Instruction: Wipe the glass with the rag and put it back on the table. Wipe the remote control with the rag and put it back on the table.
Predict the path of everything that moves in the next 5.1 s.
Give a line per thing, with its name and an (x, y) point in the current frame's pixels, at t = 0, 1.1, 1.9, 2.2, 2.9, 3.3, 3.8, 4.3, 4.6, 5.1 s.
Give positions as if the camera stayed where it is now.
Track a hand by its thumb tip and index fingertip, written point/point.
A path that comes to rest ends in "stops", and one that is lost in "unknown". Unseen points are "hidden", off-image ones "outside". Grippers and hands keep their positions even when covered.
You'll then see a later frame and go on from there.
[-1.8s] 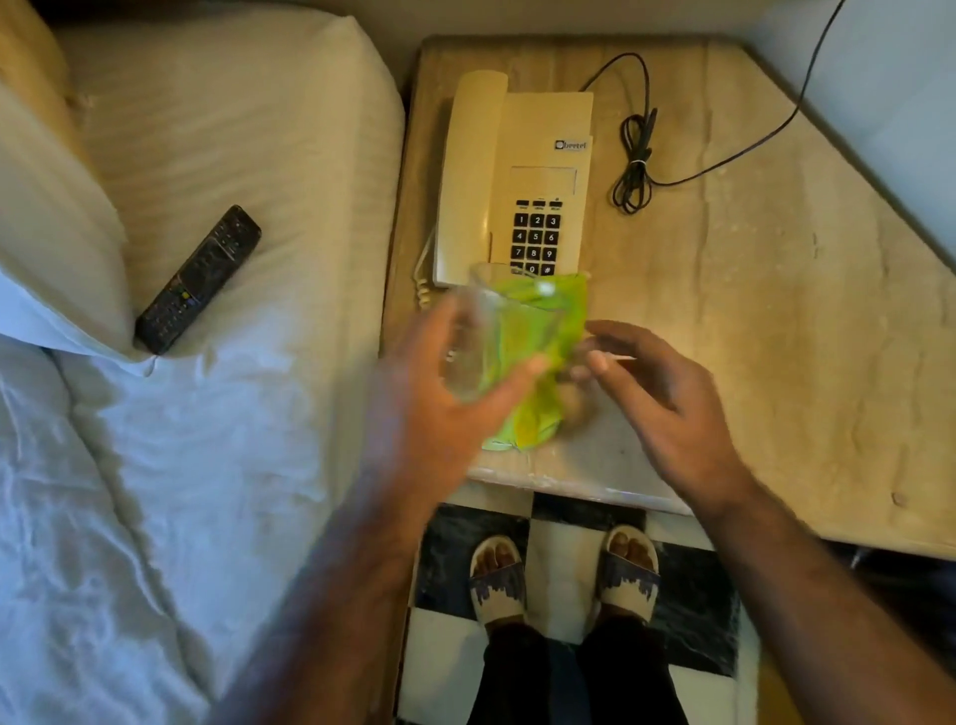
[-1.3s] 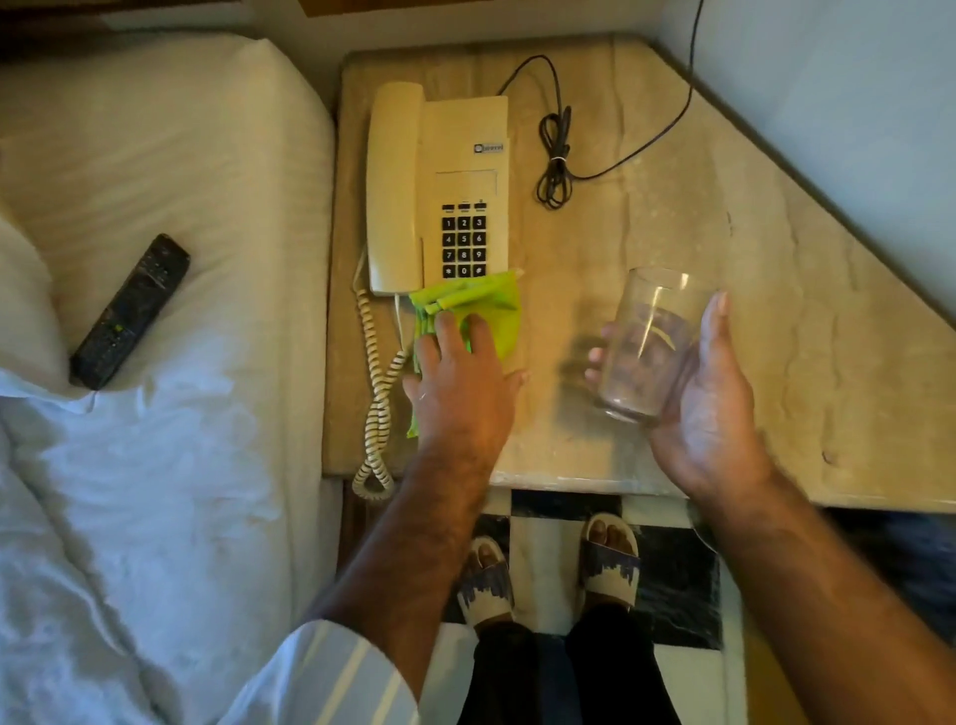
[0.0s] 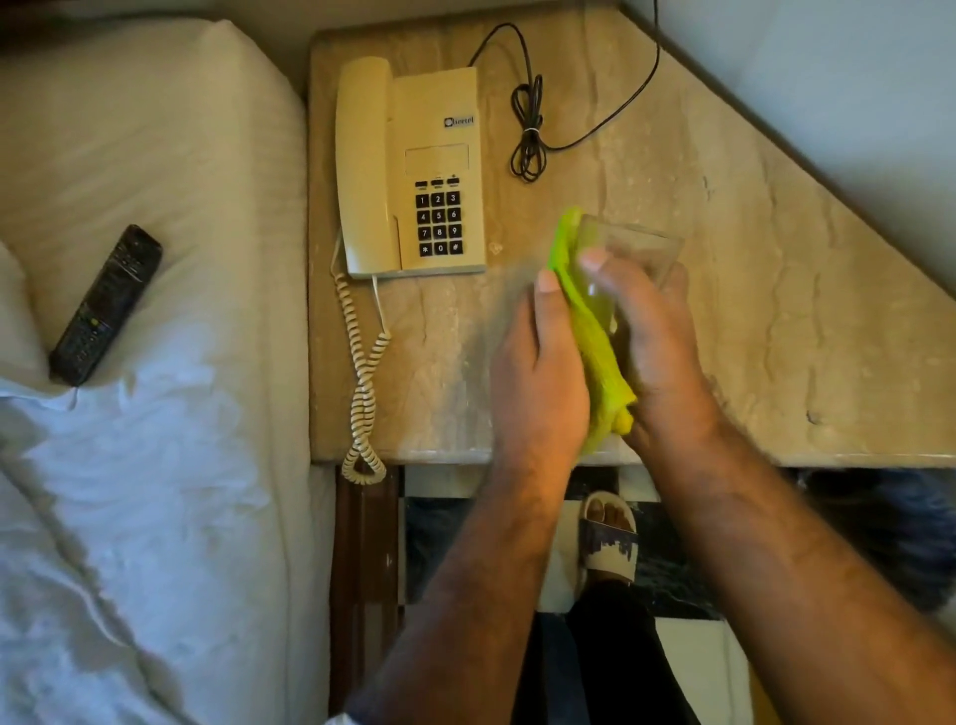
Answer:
clear drinking glass: (621, 284) (588, 251) (526, 203) stops
lime green rag: (593, 336) (543, 411) (441, 319) (441, 338) (441, 338) (441, 338) (441, 338) (440, 319) (505, 342) (585, 416)
black remote control: (105, 305) (105, 305) (105, 305) (105, 305) (103, 298) (138, 299) (563, 367) (639, 376) (612, 400) (612, 370)
left hand: (542, 270)/(595, 279) (505, 348)/(533, 351) (468, 328)/(442, 297) (469, 331)/(443, 300) (138, 331)/(67, 291) (170, 310)/(125, 300) (601, 381)/(544, 371) (493, 347)/(438, 300) (514, 343)/(487, 306) (610, 454)/(613, 430)
right hand: (581, 262)/(585, 259) (542, 228)/(561, 221) (494, 253)/(519, 176) (530, 278)/(559, 202) (552, 312)/(604, 251) (553, 311)/(598, 259) (603, 342)/(533, 338) (669, 311)/(616, 311) (624, 345)/(581, 343) (622, 327)/(574, 338)

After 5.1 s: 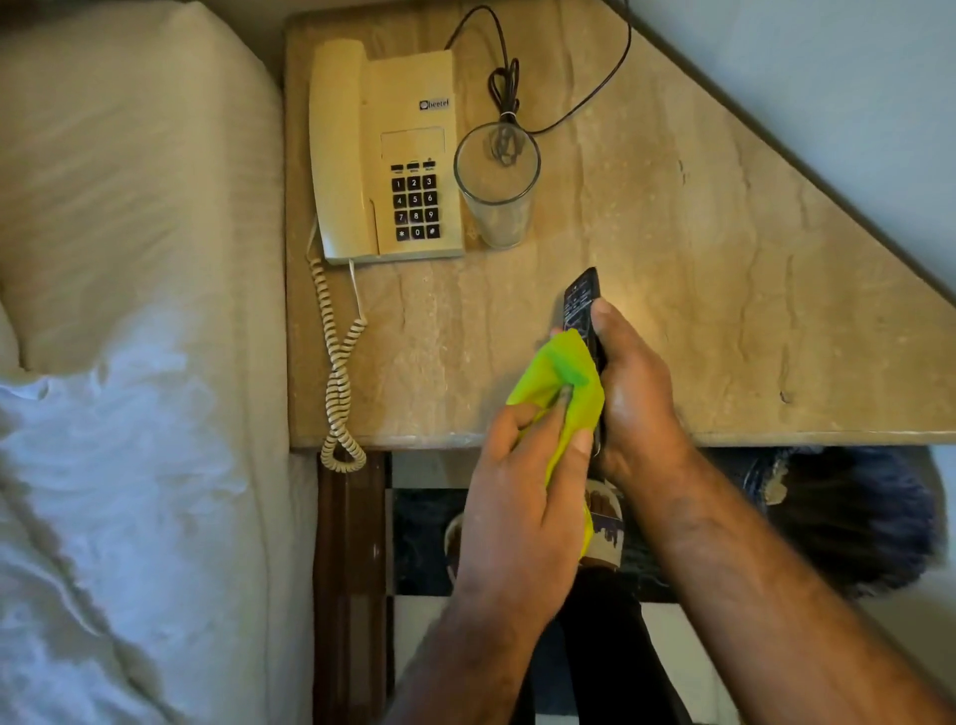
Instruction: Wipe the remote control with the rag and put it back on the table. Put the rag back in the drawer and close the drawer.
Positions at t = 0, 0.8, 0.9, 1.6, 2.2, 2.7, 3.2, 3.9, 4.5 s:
lime green rag: (560, 396) (565, 368) (545, 319) (414, 333) (416, 320) (411, 339) (411, 339) (411, 339) (425, 348)
black remote control: (587, 351) (592, 361) (569, 387) (610, 253) (578, 262) (586, 264) stops
wooden drawer: hidden hidden hidden hidden hidden hidden (491, 461) (472, 525) (472, 525)
left hand: (580, 430)/(586, 408) (574, 390)/(576, 364) (553, 329)/(559, 319) (432, 350)/(440, 333) (453, 376)/(424, 339) (520, 439)/(510, 431) (506, 462)/(515, 485) (371, 337)/(377, 333) (423, 329)/(399, 311)
right hand: (596, 307)/(551, 321) (597, 312)/(556, 322) (579, 329)/(543, 316) (622, 208)/(600, 219) (579, 220)/(595, 220) (629, 294)/(661, 241) stops

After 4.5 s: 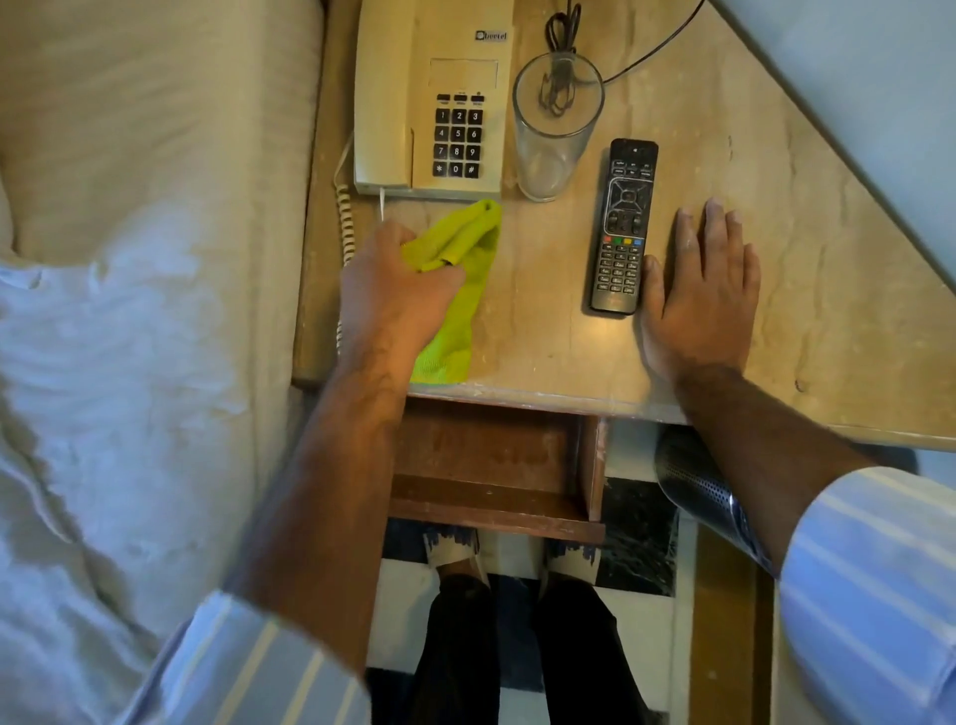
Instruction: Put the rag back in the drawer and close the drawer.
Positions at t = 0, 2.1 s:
left hand: (453, 265)/(430, 243) (427, 388)/(466, 373)

